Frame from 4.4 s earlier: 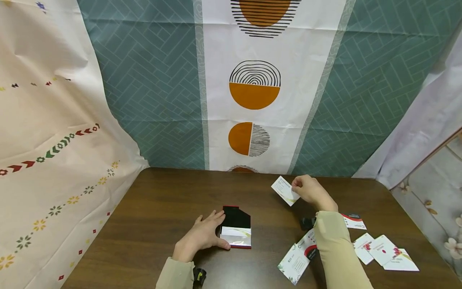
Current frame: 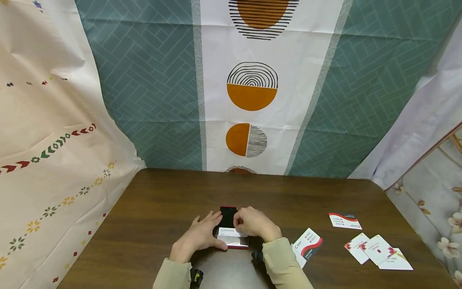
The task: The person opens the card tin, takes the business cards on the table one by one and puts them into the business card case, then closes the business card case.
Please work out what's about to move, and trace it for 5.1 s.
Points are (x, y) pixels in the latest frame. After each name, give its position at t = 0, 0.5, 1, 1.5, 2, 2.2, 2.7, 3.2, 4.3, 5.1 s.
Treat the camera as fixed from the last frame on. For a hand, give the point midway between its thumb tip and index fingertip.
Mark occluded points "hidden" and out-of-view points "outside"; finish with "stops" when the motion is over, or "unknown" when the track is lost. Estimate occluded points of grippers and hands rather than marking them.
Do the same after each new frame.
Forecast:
business card with red and black wave: (345, 221) (345, 221) (345, 221) (345, 221) (345, 221) (345, 221) (345, 221) (343, 223) (350, 220) (322, 205)
right hand: (236, 230) (235, 223) (253, 211) (276, 203) (305, 200) (314, 201) (325, 209) (336, 214) (347, 213) (320, 197)

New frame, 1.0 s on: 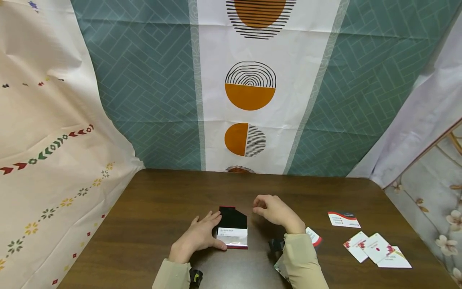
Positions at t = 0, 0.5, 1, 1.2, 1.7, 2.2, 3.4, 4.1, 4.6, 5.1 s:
business card with red and black wave: (344, 220) (344, 220) (344, 220) (344, 220) (344, 220) (341, 222) (349, 219) (320, 204) (295, 198) (280, 204)
right hand: (252, 210) (275, 202) (304, 199) (313, 200) (324, 208) (335, 213) (346, 212) (319, 196) (295, 190) (282, 197)

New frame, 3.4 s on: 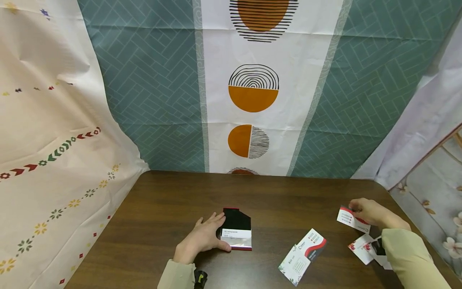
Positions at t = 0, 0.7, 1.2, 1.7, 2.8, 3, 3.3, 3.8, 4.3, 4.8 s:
business card with red and black wave: (353, 220) (323, 204) (298, 198) (284, 205) (251, 212) (247, 214) (240, 218) (237, 226) (236, 229) (235, 232)
right hand: (350, 213) (323, 197) (299, 191) (286, 199) (253, 206) (249, 207) (243, 210) (240, 218) (237, 222) (236, 228)

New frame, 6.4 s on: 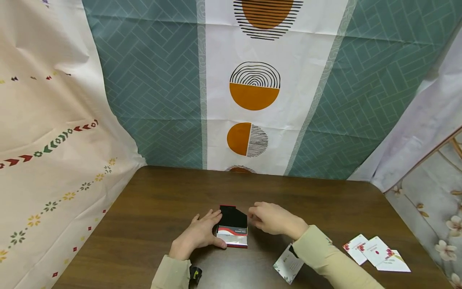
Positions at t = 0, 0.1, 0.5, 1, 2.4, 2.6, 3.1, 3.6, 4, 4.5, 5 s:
business card with red and black wave: (310, 241) (310, 241) (310, 241) (307, 244) (299, 222) (291, 217) (263, 210) (245, 211) (237, 214) (235, 220) (234, 224)
right hand: (251, 222) (259, 224) (293, 230) (307, 243) (301, 221) (293, 217) (267, 208) (248, 208) (240, 211) (238, 215) (235, 220)

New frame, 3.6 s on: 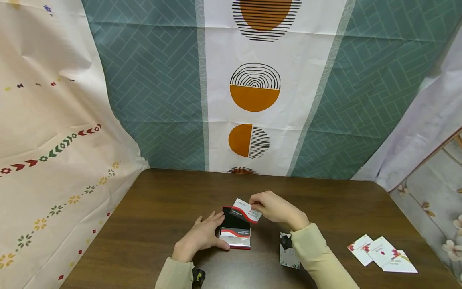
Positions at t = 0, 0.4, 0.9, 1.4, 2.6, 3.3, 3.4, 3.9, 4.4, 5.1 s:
business card with red and black wave: (246, 212) (239, 215) (237, 222) (236, 226) (233, 232) stops
white business card with green leaf pattern: (288, 254) (288, 254) (288, 254) (288, 254) (288, 254) (288, 254) (288, 254) (288, 254) (287, 251) (286, 244)
right hand: (250, 209) (242, 212) (241, 217) (238, 221) (237, 232) (241, 228) (245, 227) (273, 230) (285, 241) (285, 237)

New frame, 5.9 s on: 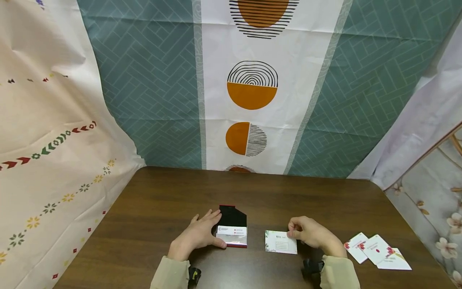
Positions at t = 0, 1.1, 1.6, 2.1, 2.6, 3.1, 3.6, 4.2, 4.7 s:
white business card with green leaf pattern: (281, 242) (260, 215) (250, 216) (237, 217) (232, 221) (232, 227) (232, 229) (231, 233) (230, 233)
right hand: (288, 236) (268, 214) (258, 214) (245, 214) (240, 216) (239, 222) (239, 227) (237, 232) (237, 233)

